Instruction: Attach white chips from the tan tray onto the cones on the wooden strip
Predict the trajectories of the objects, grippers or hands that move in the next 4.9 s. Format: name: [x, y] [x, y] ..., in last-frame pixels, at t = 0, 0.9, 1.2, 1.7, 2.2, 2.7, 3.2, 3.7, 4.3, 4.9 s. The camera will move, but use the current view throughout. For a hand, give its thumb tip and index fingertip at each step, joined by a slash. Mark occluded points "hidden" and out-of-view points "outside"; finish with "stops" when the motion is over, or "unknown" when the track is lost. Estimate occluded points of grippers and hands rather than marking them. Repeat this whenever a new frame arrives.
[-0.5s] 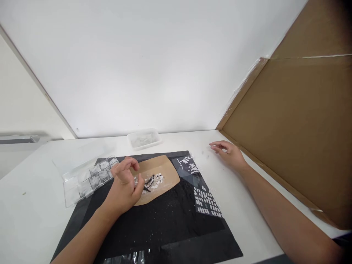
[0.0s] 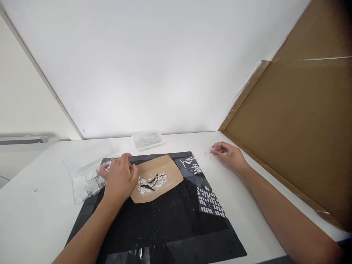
black sanding file: hidden hidden hidden [126, 185] [118, 198] [125, 179] [131, 161] [139, 158] [156, 175] [160, 173]
left hand: [132, 166]/[133, 158] [141, 167]/[144, 166] [137, 164]/[140, 162] [125, 166]/[133, 165] [135, 174]/[135, 171] [133, 174]/[134, 174] [131, 162]/[132, 162] [139, 163]/[144, 154] [159, 178]/[165, 184] [162, 177]/[166, 181]
right hand: [210, 150]/[213, 148] [214, 148]/[214, 146] [214, 148]/[213, 147] [214, 148]/[213, 148] [213, 148]/[213, 148] [213, 147]/[213, 149] [213, 148]/[213, 149] [203, 147]/[204, 148] [172, 165]/[172, 170] [171, 165]/[174, 173]

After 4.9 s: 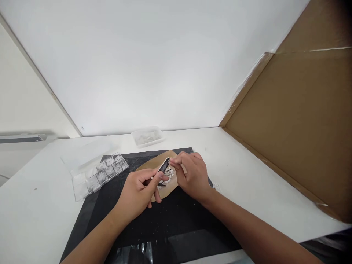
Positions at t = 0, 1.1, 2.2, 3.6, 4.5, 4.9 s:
left hand: [163, 174]/[167, 178] [161, 171]/[166, 181] [160, 176]/[167, 167] [156, 179]/[163, 165] [158, 177]/[164, 166] [159, 174]/[165, 171]
right hand: [172, 161]/[175, 169] [171, 160]/[173, 169] [170, 162]/[173, 171] [168, 167]/[170, 174] [168, 164]/[171, 172] [167, 163]/[168, 170]

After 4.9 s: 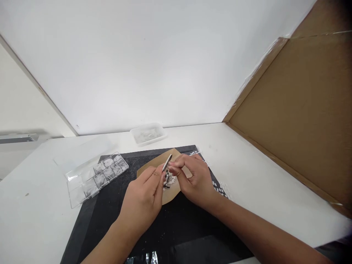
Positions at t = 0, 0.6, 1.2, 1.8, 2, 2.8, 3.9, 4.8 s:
black sanding file: [166, 164] [158, 164] [159, 166] [161, 170] [163, 169] [164, 169] [160, 162] [155, 162]
small pale chip: [169, 165] [182, 158] [174, 165] [172, 169] [171, 170] [168, 170] [170, 161] hidden
left hand: [163, 177]/[170, 173] [158, 170]/[161, 179] [160, 171]/[165, 167] [163, 173]/[167, 177] [165, 174]/[170, 173] [164, 176]/[170, 179] [155, 171]/[162, 168] [154, 169]/[156, 166]
right hand: [171, 164]/[173, 172] [183, 155]/[181, 155] [175, 164]/[174, 163] [173, 170]/[173, 169] [171, 170]/[173, 163] [172, 167]/[173, 174] [173, 160]/[173, 162] [211, 140]/[208, 140]

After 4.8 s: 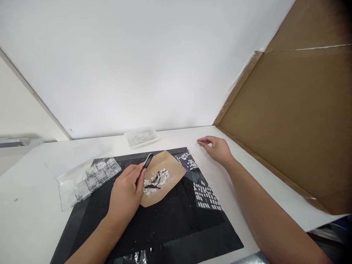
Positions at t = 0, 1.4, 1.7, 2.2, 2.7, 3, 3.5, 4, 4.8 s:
black sanding file: [146, 164] [146, 163] [146, 164] [145, 165] [154, 169] [154, 169] [152, 170] [152, 171] [152, 166]
small pale chip: hidden hidden [200, 149] [183, 147] [160, 167] [156, 173] [159, 163] [158, 166] [157, 162]
left hand: [145, 170]/[148, 167] [145, 171]/[147, 166] [145, 170]/[147, 166] [145, 170]/[149, 168] [155, 176]/[158, 180] [154, 176]/[157, 186] [153, 176]/[153, 193] [150, 175]/[151, 191] [149, 174]/[150, 190]
right hand: [200, 142]/[198, 142] [202, 146]/[199, 146] [203, 149]/[201, 149] [184, 148]/[183, 147] [163, 167]/[163, 169] [159, 171]/[163, 176] [164, 163]/[167, 173] stops

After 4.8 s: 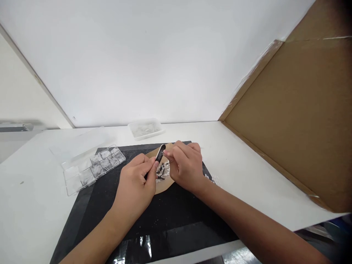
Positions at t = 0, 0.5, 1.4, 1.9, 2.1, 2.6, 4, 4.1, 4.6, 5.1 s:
small pale chip: [164, 153] [162, 153] [160, 159] [164, 151] [164, 151] [186, 137] hidden hidden hidden hidden
left hand: [156, 163]/[156, 179] [157, 163]/[157, 179] [155, 164]/[158, 174] [155, 165]/[158, 160] [155, 164]/[157, 160] [152, 161]/[153, 158] stops
right hand: [169, 154]/[172, 165] [168, 153]/[171, 164] [167, 155]/[167, 164] [167, 153]/[168, 161] [168, 152]/[169, 160] [187, 137]/[186, 139] [207, 136]/[208, 142] [206, 138]/[209, 142] [213, 133]/[210, 139] [202, 148]/[202, 148]

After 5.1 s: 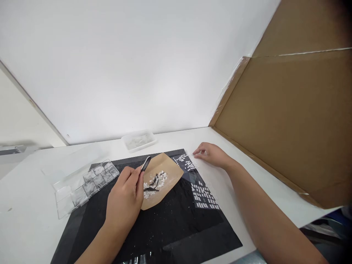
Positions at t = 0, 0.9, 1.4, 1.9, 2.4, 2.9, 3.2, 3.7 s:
black sanding file: [145, 166] [147, 166] [150, 171] [153, 174] stops
small pale chip: [194, 155] [164, 161] [157, 172] [157, 173] [157, 167] stops
left hand: [143, 175]/[145, 171] [145, 174]/[150, 170] [151, 177]/[157, 179] [154, 180]/[160, 180] [154, 180]/[156, 193] [153, 179]/[156, 186] [153, 179]/[156, 183] [151, 178]/[151, 193]
right hand: [195, 156]/[194, 155] [167, 164]/[163, 159] [160, 174]/[157, 173] [159, 173]/[162, 175] [160, 167]/[161, 172] [161, 167]/[160, 171] [160, 167]/[158, 168] [161, 166]/[163, 175]

